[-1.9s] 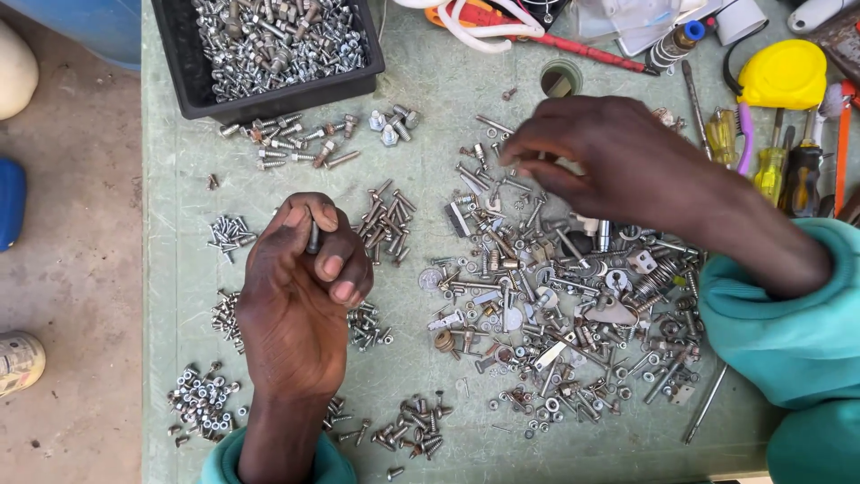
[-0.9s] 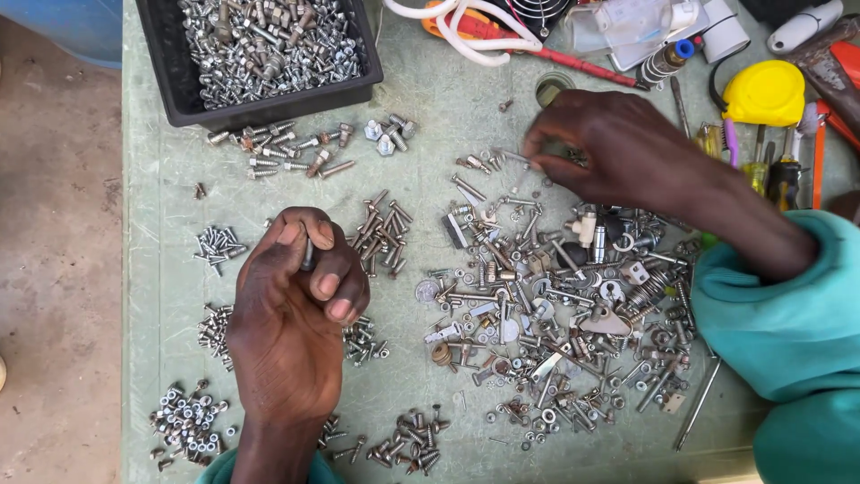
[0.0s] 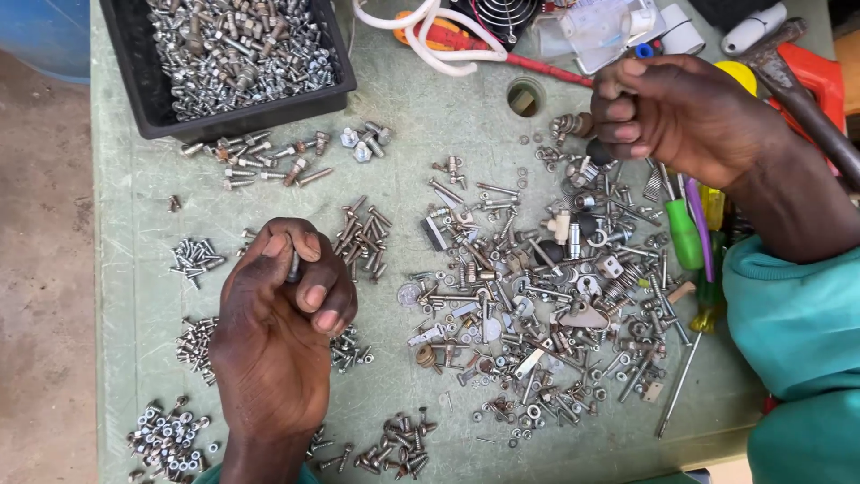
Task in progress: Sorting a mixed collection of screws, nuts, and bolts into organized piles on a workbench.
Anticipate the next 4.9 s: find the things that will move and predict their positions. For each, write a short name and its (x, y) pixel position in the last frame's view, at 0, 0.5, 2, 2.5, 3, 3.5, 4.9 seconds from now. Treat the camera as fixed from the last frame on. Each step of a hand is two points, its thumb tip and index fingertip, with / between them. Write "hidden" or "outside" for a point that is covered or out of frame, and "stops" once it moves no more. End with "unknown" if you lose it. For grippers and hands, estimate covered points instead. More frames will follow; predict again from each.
bolt stacked with washers: (571, 125) (571, 125) (571, 125) (588, 177) (539, 166) stops
left hand: (283, 248)/(308, 261) (280, 251)/(308, 264) (291, 252)/(316, 265) (295, 250)/(318, 264) (289, 252)/(313, 268) (285, 247)/(309, 263) outside
right hand: (620, 73)/(613, 99) (583, 163)/(556, 165) (653, 82)/(635, 104) (578, 202)/(565, 176) (586, 119)/(566, 111) (559, 157)/(559, 143) (435, 266)/(397, 277)

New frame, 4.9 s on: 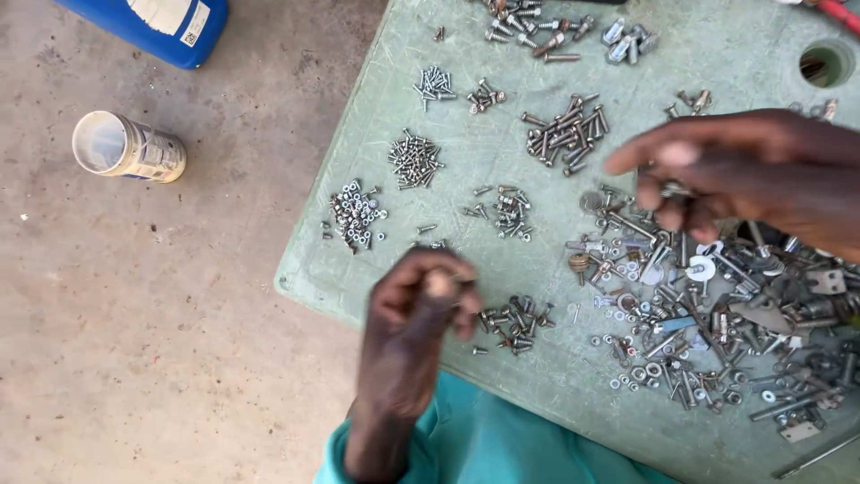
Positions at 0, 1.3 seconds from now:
handful of small nuts and screws: (676, 192) outside
left hand: (449, 279)/(466, 281) (766, 85)/(768, 69)
right hand: (674, 164)/(608, 174) outside

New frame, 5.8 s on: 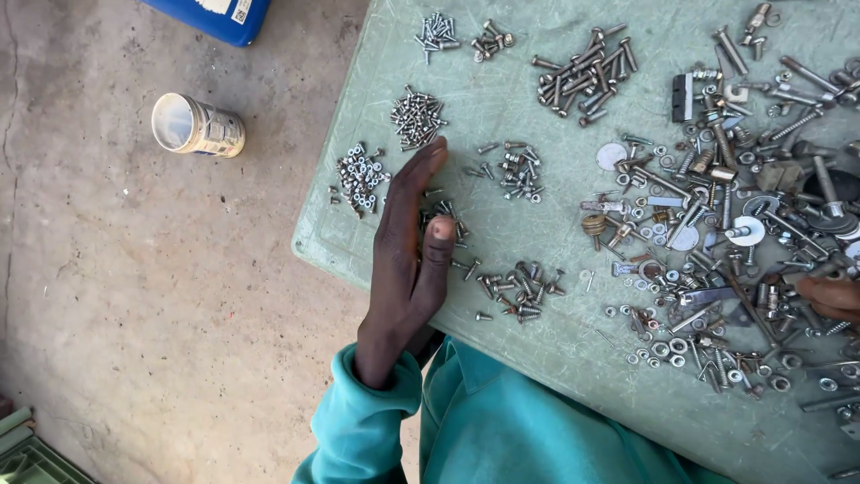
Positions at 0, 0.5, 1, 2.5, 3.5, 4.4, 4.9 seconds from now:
left hand: (441, 223)/(443, 155) (488, 238)/(505, 208) (499, 242)/(496, 202) (605, 270)/(592, 226) (718, 266)/(730, 252) (712, 262)/(727, 248) (712, 259)/(731, 248)

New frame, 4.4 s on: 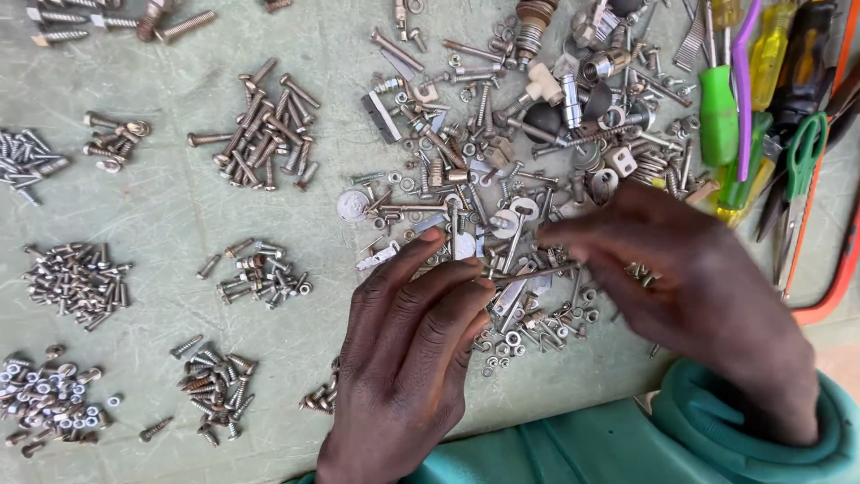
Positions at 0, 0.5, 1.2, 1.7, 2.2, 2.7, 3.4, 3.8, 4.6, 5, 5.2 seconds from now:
handful of small nuts and screws: (642, 274) (640, 231) hidden hidden hidden (654, 235) (678, 231) (692, 228) (658, 233) (674, 204) (649, 245)
triangular gray metal plate: (582, 213) (582, 213) (582, 213) (582, 213) (582, 213) (582, 213) (582, 213) (597, 216) (592, 221) (594, 173) (594, 173)
left hand: (481, 310)/(485, 289) (480, 310)/(489, 287) (479, 312)/(485, 289) (481, 309)/(488, 288) (482, 306)/(493, 291) (495, 325)/(500, 294) (391, 378)/(396, 344) (304, 282)/(259, 260) (398, 308)/(386, 285) (396, 312)/(392, 295) (383, 314)/(381, 299)
right hand: (576, 258)/(539, 229) (579, 208)/(565, 192) (513, 164)/(526, 165) (486, 193)/(492, 170) (734, 159)/(660, 183) (593, 212)/(597, 200) (539, 299)/(523, 286) (622, 221)/(624, 197) (595, 241)/(598, 211) (609, 194)/(615, 181) (589, 234)/(573, 213)

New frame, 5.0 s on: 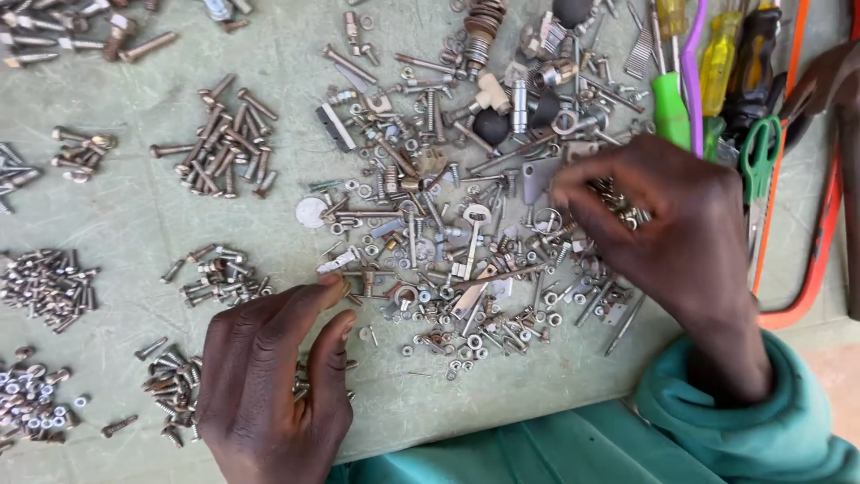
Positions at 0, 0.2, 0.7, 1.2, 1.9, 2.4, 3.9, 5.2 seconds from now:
handful of small nuts and screws: (618, 203) (597, 244) (729, 174) (617, 249) hidden hidden (526, 170) hidden
left hand: (340, 307)/(334, 289) (325, 308)/(321, 293) (312, 326)/(308, 308) (460, 342)/(494, 309) (415, 265)/(427, 234) (338, 298)/(387, 273) (349, 285)/(375, 271) (367, 303)/(393, 278)
right hand: (559, 194)/(562, 181) (541, 233)/(525, 213) (735, 169)/(702, 184) (552, 255)/(539, 195) (520, 305)/(492, 273) (519, 279)/(459, 267) (543, 151)/(506, 184) (440, 156)/(389, 133)

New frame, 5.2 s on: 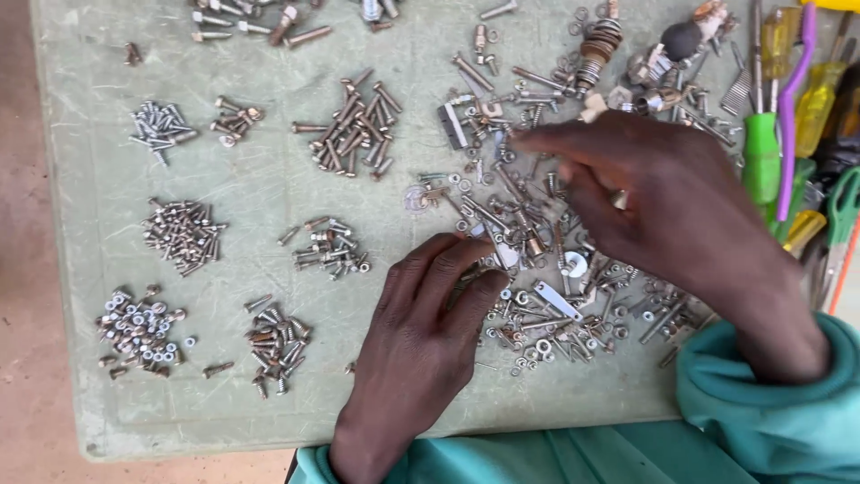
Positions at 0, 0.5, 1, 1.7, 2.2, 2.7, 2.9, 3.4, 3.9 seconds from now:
handful of small nuts and screws: hidden hidden hidden hidden (547, 140) (566, 125) (638, 82) hidden hidden
left hand: (472, 297)/(500, 278) (472, 298)/(501, 279) (476, 287)/(497, 270) (372, 292)/(388, 276) (346, 257)/(328, 216) (374, 256)/(365, 226) (349, 263)/(349, 242) (318, 275)/(318, 254) (447, 301)/(430, 257)
right hand: (560, 173)/(518, 146) (504, 144)/(509, 138) (514, 144)/(520, 128) (528, 151)/(528, 139) (515, 129)/(517, 132) (509, 128)/(510, 115) (598, 99)/(598, 92) (498, 135)/(494, 112) (539, 231)/(536, 213)

